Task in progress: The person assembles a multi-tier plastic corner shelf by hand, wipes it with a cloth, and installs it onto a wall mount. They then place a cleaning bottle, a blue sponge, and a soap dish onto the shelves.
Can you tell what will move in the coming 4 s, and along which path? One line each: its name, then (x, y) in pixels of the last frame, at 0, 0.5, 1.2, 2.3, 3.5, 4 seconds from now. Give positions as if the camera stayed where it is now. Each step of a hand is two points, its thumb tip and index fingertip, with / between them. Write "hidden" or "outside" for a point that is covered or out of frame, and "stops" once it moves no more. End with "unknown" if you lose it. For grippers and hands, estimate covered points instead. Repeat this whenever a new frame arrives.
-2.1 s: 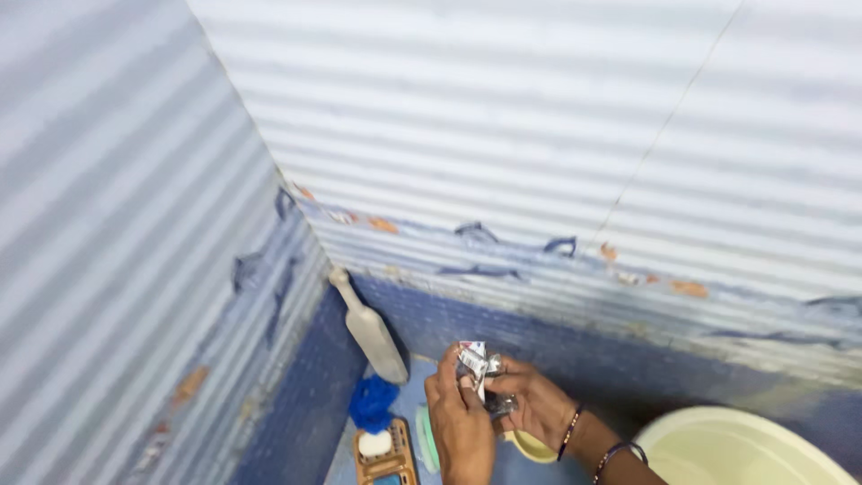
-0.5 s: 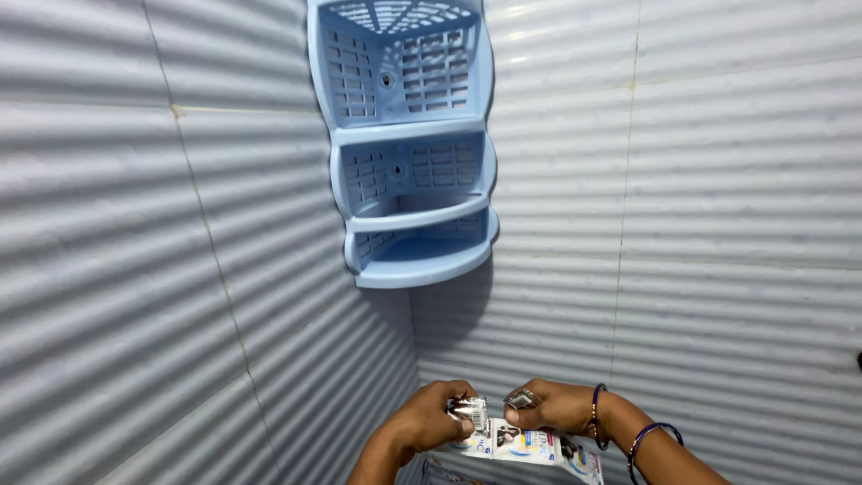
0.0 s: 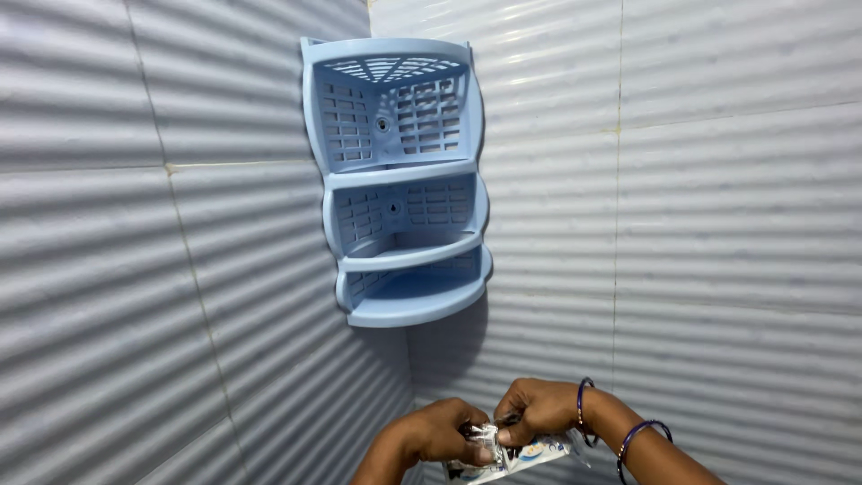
strip of white foil sachets: (509, 451) (523, 373) (514, 344) (509, 345) (481, 284) (497, 235)
left hand: (489, 461)/(487, 449) (507, 375)/(502, 367) (501, 332)/(492, 336) (507, 351)/(494, 339) (472, 260)/(460, 274) (481, 207)/(484, 216)
right hand: (502, 443)/(512, 447) (508, 356)/(515, 365) (502, 321)/(500, 326) (498, 336)/(502, 342) (491, 240)/(464, 267) (508, 177)/(471, 218)

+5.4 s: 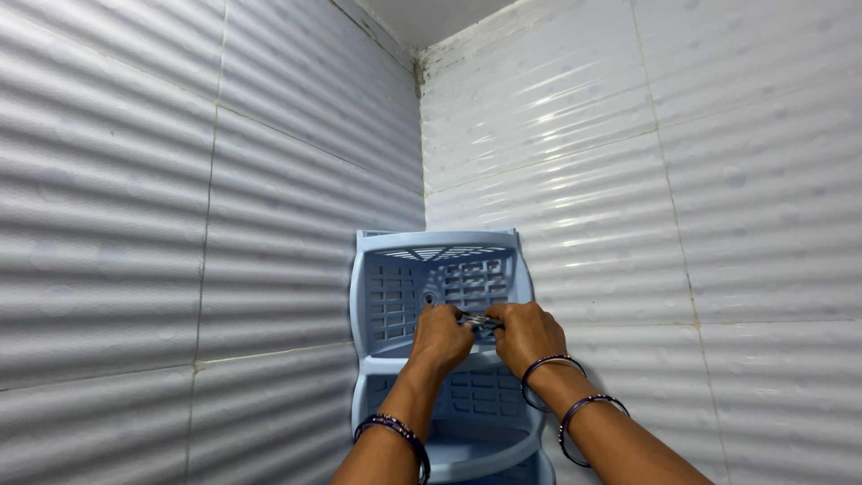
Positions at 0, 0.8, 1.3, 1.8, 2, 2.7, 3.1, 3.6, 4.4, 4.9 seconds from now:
strip of white foil sachets: (478, 321) (467, 354) hidden hidden hidden hidden hidden hidden hidden hidden
left hand: (468, 326)/(459, 317) (453, 355)/(451, 351) (469, 365)/(442, 355) (462, 348)/(459, 337) (472, 351)/(482, 336) outside outside outside outside unknown
right hand: (499, 332)/(484, 318) (474, 355)/(467, 347) (467, 359)/(474, 370) (494, 340)/(506, 359) (505, 355)/(507, 352) outside outside outside outside unknown

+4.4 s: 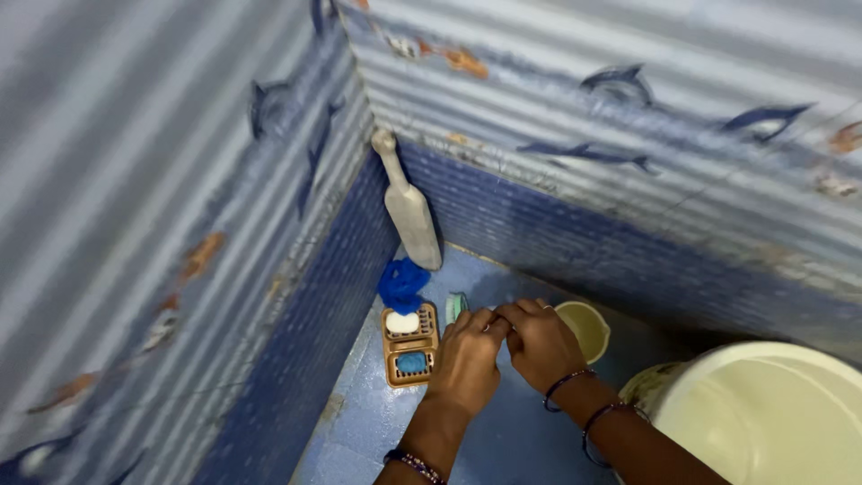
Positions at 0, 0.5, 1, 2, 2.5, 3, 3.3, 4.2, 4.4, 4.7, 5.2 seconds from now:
white cleaner bottle with red cap: hidden hidden hidden (511, 300) (706, 226) hidden hidden hidden hidden hidden hidden
left hand: (481, 353)/(506, 323) (476, 364)/(492, 343) (478, 371)/(490, 351) (495, 302)/(502, 274) (635, 216)/(650, 105) unknown
right hand: (516, 335)/(497, 316) (496, 356)/(487, 334) (504, 377)/(487, 342) (483, 322)/(488, 262) (531, 305)/(547, 158) unknown

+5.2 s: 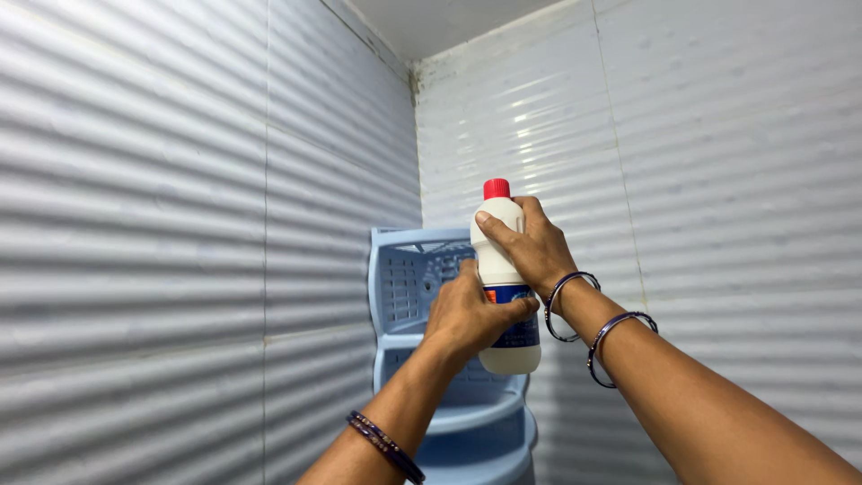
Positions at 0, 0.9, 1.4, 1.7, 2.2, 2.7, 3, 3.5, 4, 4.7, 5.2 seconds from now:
white cleaner bottle with red cap: (504, 276) (476, 166) (469, 166) (455, 174) (447, 177) (445, 179) (438, 192) (438, 192) (438, 192) hidden hidden
left hand: (534, 308)/(491, 282) (488, 176)/(460, 168) (482, 174)/(457, 169) (471, 192)/(443, 181) (455, 199)/(436, 187) (449, 183)/(435, 186) (454, 188)/(444, 202) (462, 218)/(456, 210) (475, 253)/(473, 229) (508, 322)/(506, 295) (517, 387)/(518, 378)
right hand: (480, 217)/(503, 212) (470, 155)/(475, 160) (471, 160)/(478, 159) (462, 180)/(466, 182) (453, 203)/(462, 204) (463, 195)/(461, 199) (463, 199)/(464, 194) (467, 223)/(468, 204) (485, 256)/(480, 240) (521, 323)/(512, 306) (530, 388)/(524, 386)

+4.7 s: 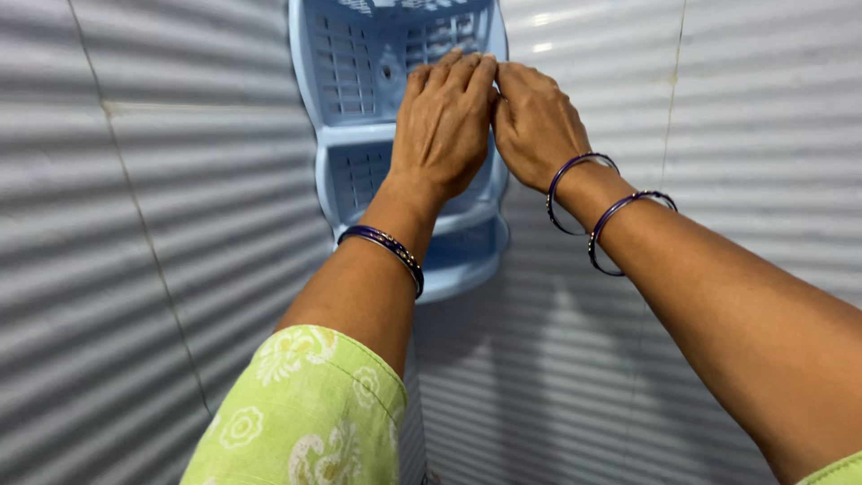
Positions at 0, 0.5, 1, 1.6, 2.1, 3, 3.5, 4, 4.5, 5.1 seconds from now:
left hand: (485, 95)/(485, 55) (489, 182)/(491, 171) (487, 313)/(491, 290) (488, 471)/(485, 436) outside outside outside outside outside outside
right hand: (502, 97)/(492, 76) (506, 184)/(499, 184) (496, 312)/(490, 304) (500, 473)/(490, 444) outside outside outside outside outside outside

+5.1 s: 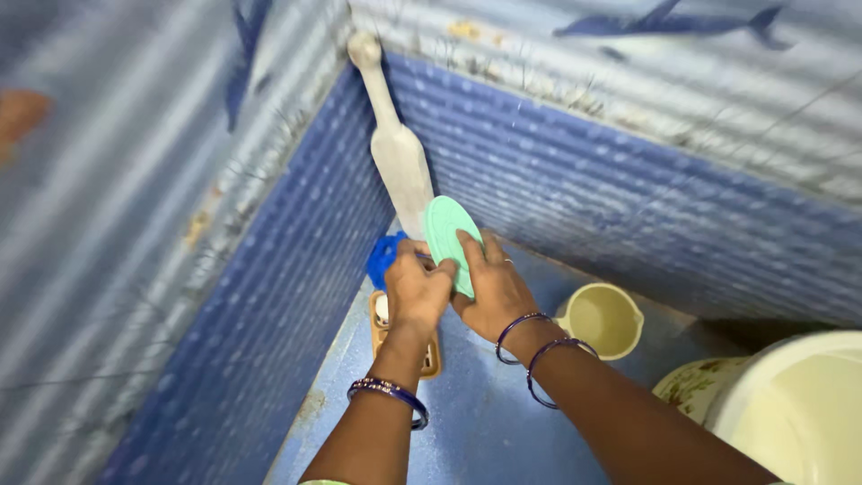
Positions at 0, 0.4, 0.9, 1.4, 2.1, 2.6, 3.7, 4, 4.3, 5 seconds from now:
mint green scrub brush: (454, 245) (438, 192) (403, 15) hidden hidden hidden hidden hidden hidden hidden
left hand: (449, 262)/(429, 253) (428, 201)/(401, 188) unknown
right hand: (456, 297)/(463, 231) (442, 250)/(444, 131) unknown

